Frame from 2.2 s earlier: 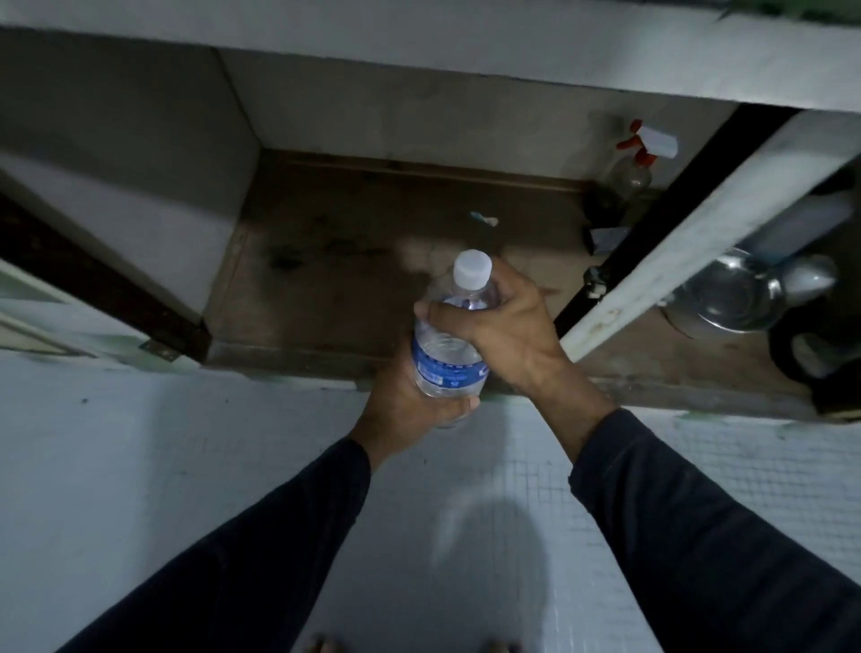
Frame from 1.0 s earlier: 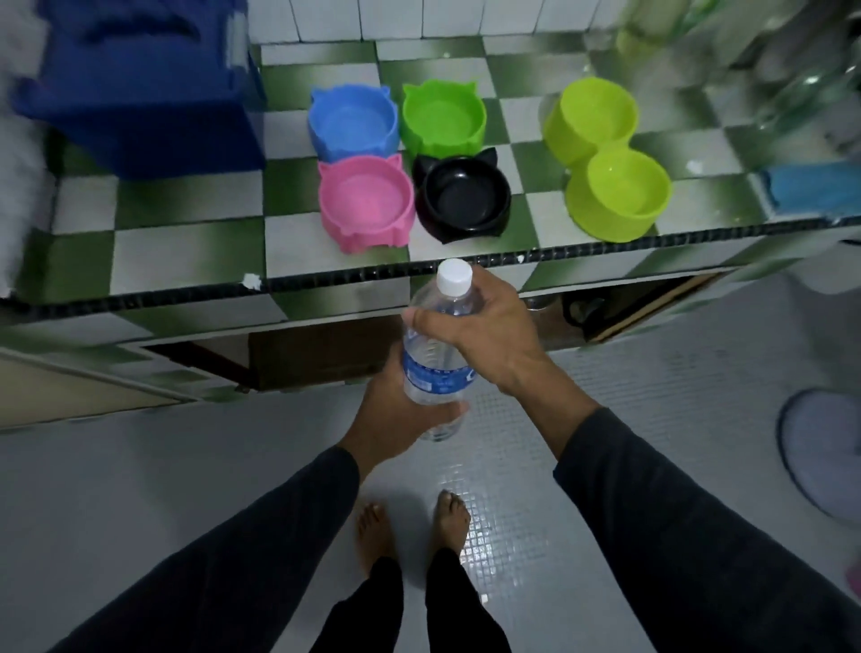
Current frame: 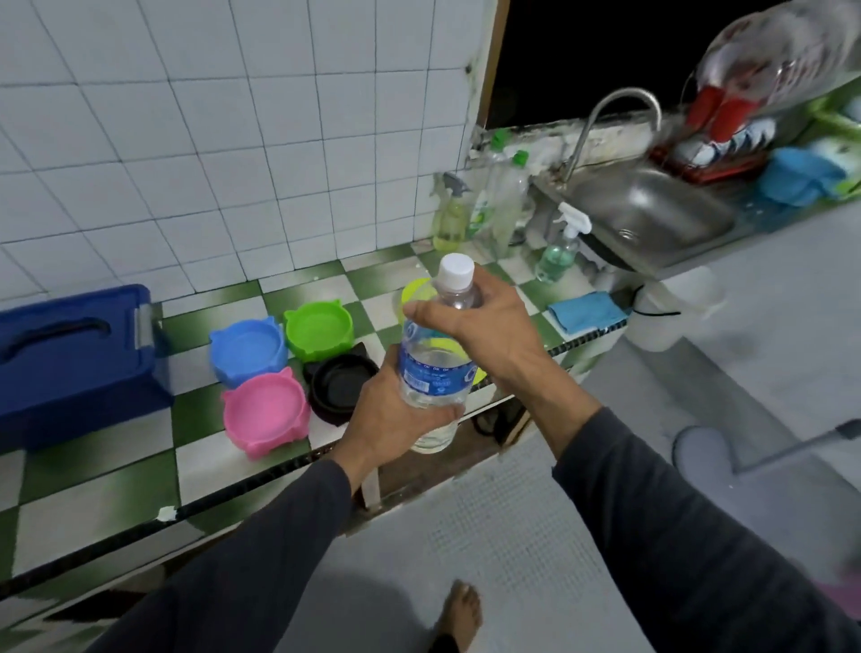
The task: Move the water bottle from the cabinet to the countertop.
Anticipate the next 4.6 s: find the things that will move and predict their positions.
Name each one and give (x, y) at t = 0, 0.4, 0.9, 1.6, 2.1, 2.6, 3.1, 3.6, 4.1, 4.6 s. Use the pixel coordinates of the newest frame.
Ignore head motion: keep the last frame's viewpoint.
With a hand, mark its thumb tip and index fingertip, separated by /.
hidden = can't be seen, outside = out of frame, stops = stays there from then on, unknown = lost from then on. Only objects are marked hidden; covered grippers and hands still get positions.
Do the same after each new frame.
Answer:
clear water bottle with blue label: (439, 358) (504, 310) (516, 293) (501, 286) (492, 292) stops
left hand: (468, 408)/(428, 343) (544, 342)/(508, 286) (544, 314)/(521, 265) (518, 292)/(502, 261) (513, 295)/(496, 268) (509, 300)/(496, 274) (507, 303)/(495, 276) (493, 287)/(476, 262) (499, 284)/(477, 263) (490, 347)/(451, 324)
right hand: (407, 305)/(437, 294) (509, 247)/(531, 239) (524, 223)/(541, 215) (504, 223)/(519, 215) (499, 237)/(511, 224) (499, 242)/(512, 228) (498, 238)/(509, 221) (525, 242)/(536, 233) (539, 291)/(555, 266) (539, 348)/(544, 311)

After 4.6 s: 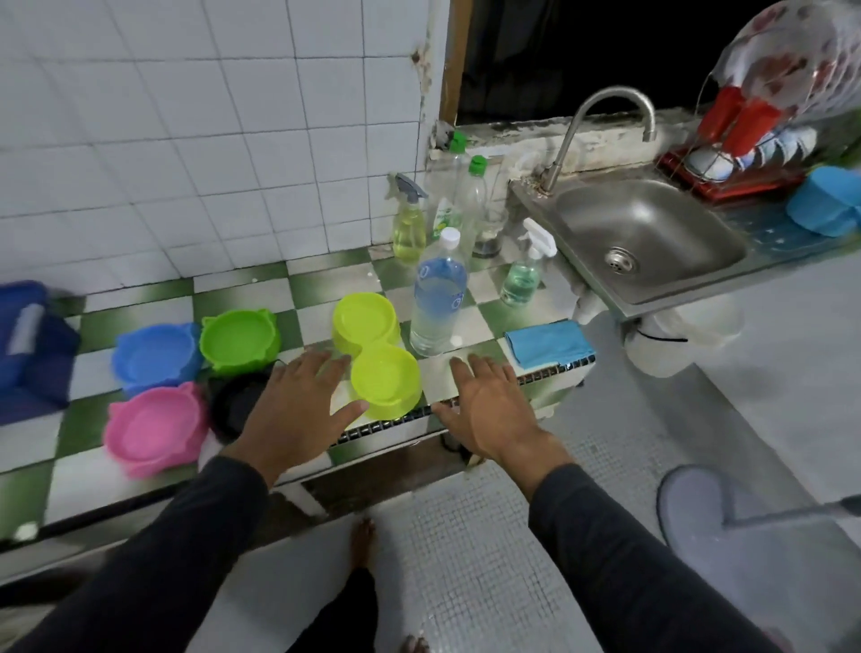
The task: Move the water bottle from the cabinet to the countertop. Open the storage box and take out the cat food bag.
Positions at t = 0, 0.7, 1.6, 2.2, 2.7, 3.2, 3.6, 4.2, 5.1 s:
blue storage box lid with black handle: (16, 330) (16, 330) (16, 330) (16, 330) (16, 330) (16, 330) (16, 330) (16, 330) outside
left hand: (368, 400)/(345, 361) (59, 490)/(36, 438) outside outside outside outside outside outside outside
right hand: (436, 402)/(456, 355) (184, 462)/(207, 402) outside outside outside (12, 335)/(17, 316) (29, 327)/(36, 311) (33, 325)/(28, 318) (16, 318)/(46, 313)

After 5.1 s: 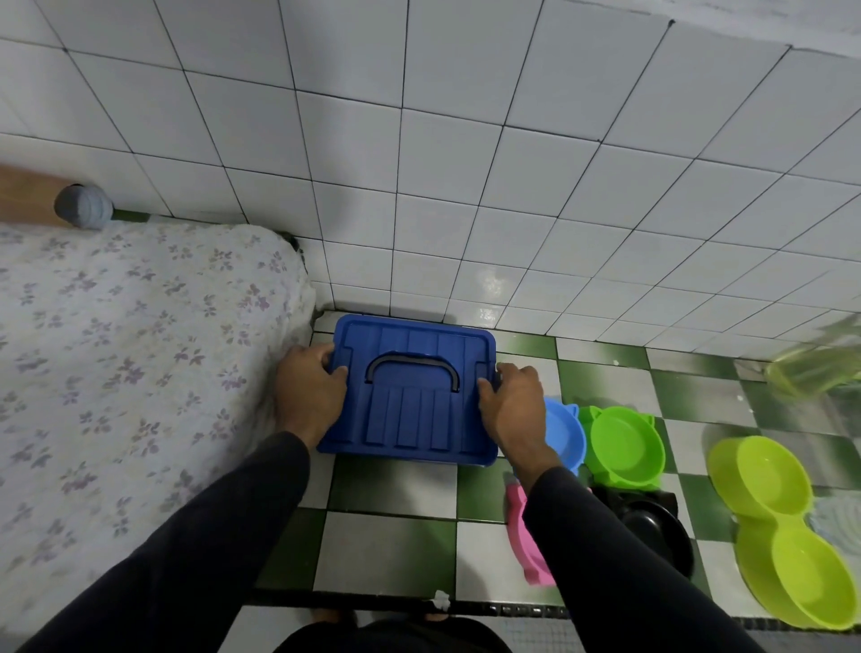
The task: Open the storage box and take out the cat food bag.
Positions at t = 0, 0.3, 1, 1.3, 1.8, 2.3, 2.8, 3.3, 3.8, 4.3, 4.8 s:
blue storage box lid with black handle: (410, 389) (409, 386) (257, 336) (150, 343) (144, 343) (126, 349) stops
open light blue foil cat food bag: hidden hidden (411, 392) (411, 392) (411, 392) (411, 392) (411, 392) (445, 385) (440, 385) (425, 385) (419, 384)
left hand: (340, 363)/(336, 353) (329, 366)/(327, 351) (108, 321)/(114, 308) outside outside (96, 329)/(93, 294) (350, 337)/(354, 311) (439, 353)/(445, 333) (417, 331)/(423, 339) (432, 340)/(429, 344) (404, 341)/(414, 339)
right hand: (484, 380)/(497, 376) (493, 382)/(494, 375) (324, 314)/(336, 306) (200, 340)/(204, 326) (177, 341)/(178, 343) (201, 347)/(226, 305) (416, 376)/(434, 347) (451, 442)/(449, 405) (454, 435)/(459, 423) (445, 424)/(454, 398) (434, 421)/(452, 403)

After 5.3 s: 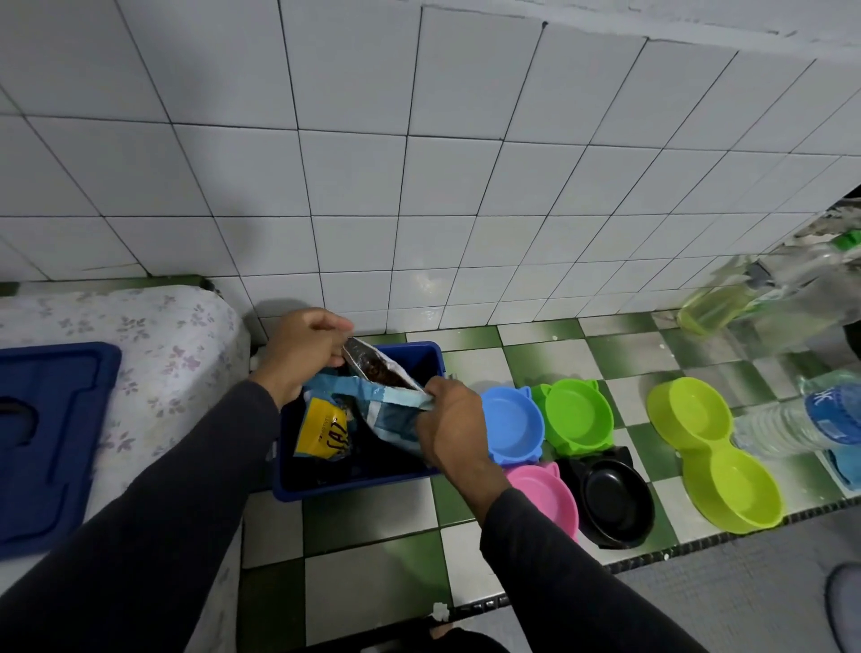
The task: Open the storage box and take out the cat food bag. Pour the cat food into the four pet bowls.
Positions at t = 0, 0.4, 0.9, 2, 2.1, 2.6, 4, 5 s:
open light blue foil cat food bag: (386, 396) (377, 387) (393, 397) (634, 415) (635, 416) (622, 419) (609, 400) (598, 406)
left hand: (339, 337)/(349, 332) (338, 390)/(360, 364) (361, 381)/(366, 355) (571, 416)/(572, 399) (574, 418)/(575, 404) (587, 417)/(564, 400) (576, 417)/(565, 400) (571, 421)/(569, 407)
right hand: (431, 414)/(419, 403) (439, 391)/(421, 373) (462, 392)/(439, 370) (645, 398)/(629, 384) (649, 399)/(631, 387) (646, 403)/(632, 394) (596, 381)/(591, 367) (575, 390)/(571, 371)

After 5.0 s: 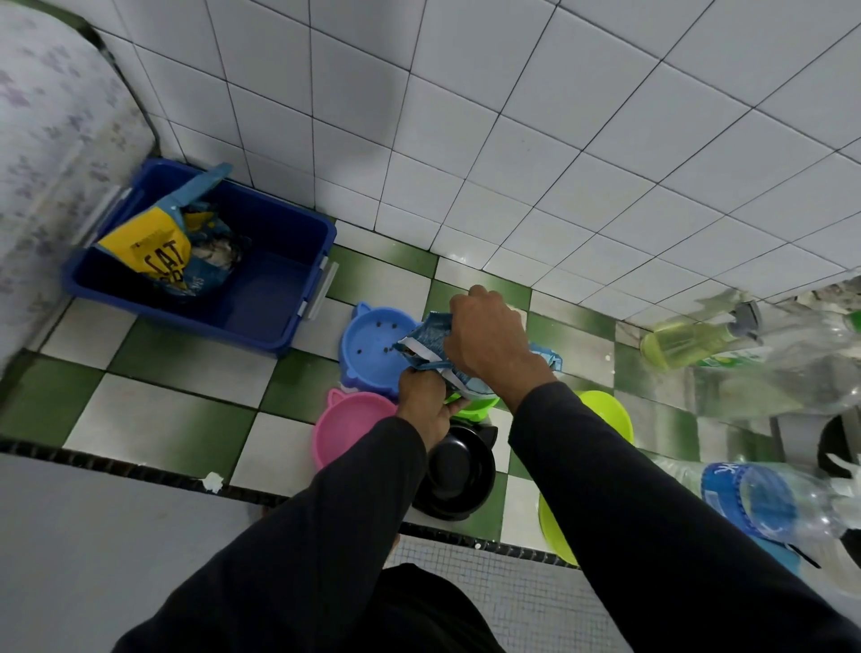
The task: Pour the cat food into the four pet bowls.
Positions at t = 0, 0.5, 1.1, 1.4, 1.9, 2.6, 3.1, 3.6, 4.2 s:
open light blue foil cat food bag: (453, 354) (448, 355) (448, 352) (446, 351) (445, 352) (442, 350) (463, 352) (498, 361) (553, 385)
left hand: (442, 371)/(450, 358) (441, 374)/(449, 362) (442, 371)/(449, 363) (443, 373)/(451, 363) (443, 371)/(451, 361) (445, 367)/(449, 357) (445, 371)/(444, 354) (480, 376)/(470, 355) (531, 400)/(525, 379)
right hand: (448, 333)/(459, 315) (442, 335)/(453, 317) (438, 336)/(449, 313) (438, 333)/(449, 312) (435, 334)/(447, 312) (433, 330)/(442, 307) (479, 336)/(477, 319) (534, 346)/(528, 333) (594, 374)/(580, 362)

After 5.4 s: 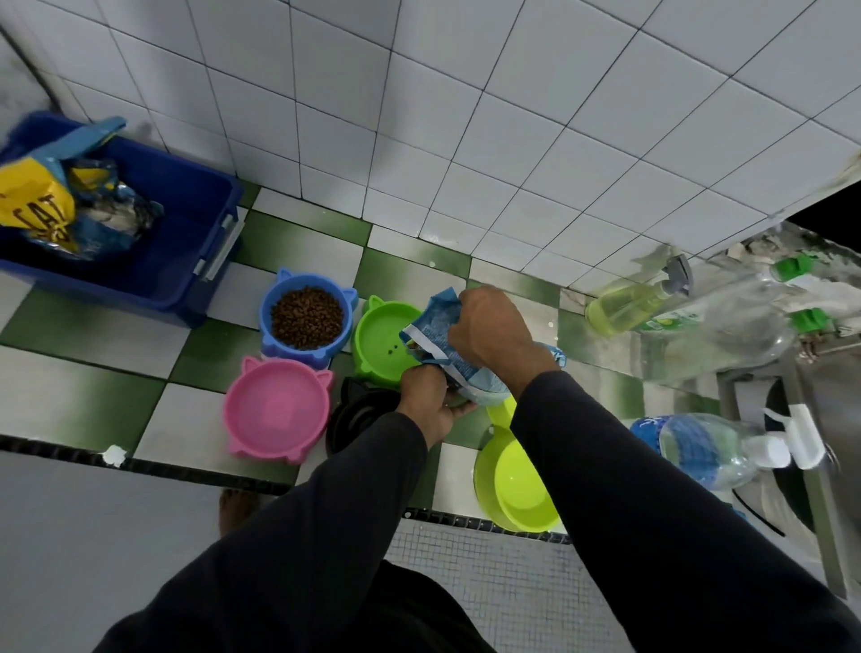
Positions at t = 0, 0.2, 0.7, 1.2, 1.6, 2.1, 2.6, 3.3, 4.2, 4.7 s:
open light blue foil cat food bag: (457, 347) (456, 347) (453, 347) (453, 346) (452, 344) (452, 344) (452, 345) (475, 365) (472, 437) (474, 503)
left hand: (447, 369)/(460, 358) (449, 368)/(463, 359) (450, 365)/(462, 357) (451, 365)/(462, 358) (448, 365)/(458, 356) (448, 364)/(459, 358) (445, 365)/(456, 356) (451, 360)/(451, 347) (445, 435)/(450, 405) (443, 492)/(451, 476)
right hand: (461, 324)/(466, 314) (457, 321)/(463, 314) (456, 320)/(463, 314) (457, 321)/(463, 314) (454, 320)/(462, 314) (457, 320)/(463, 317) (458, 320)/(464, 315) (507, 347)/(500, 344) (517, 450)/(502, 413) (519, 527)/(502, 482)

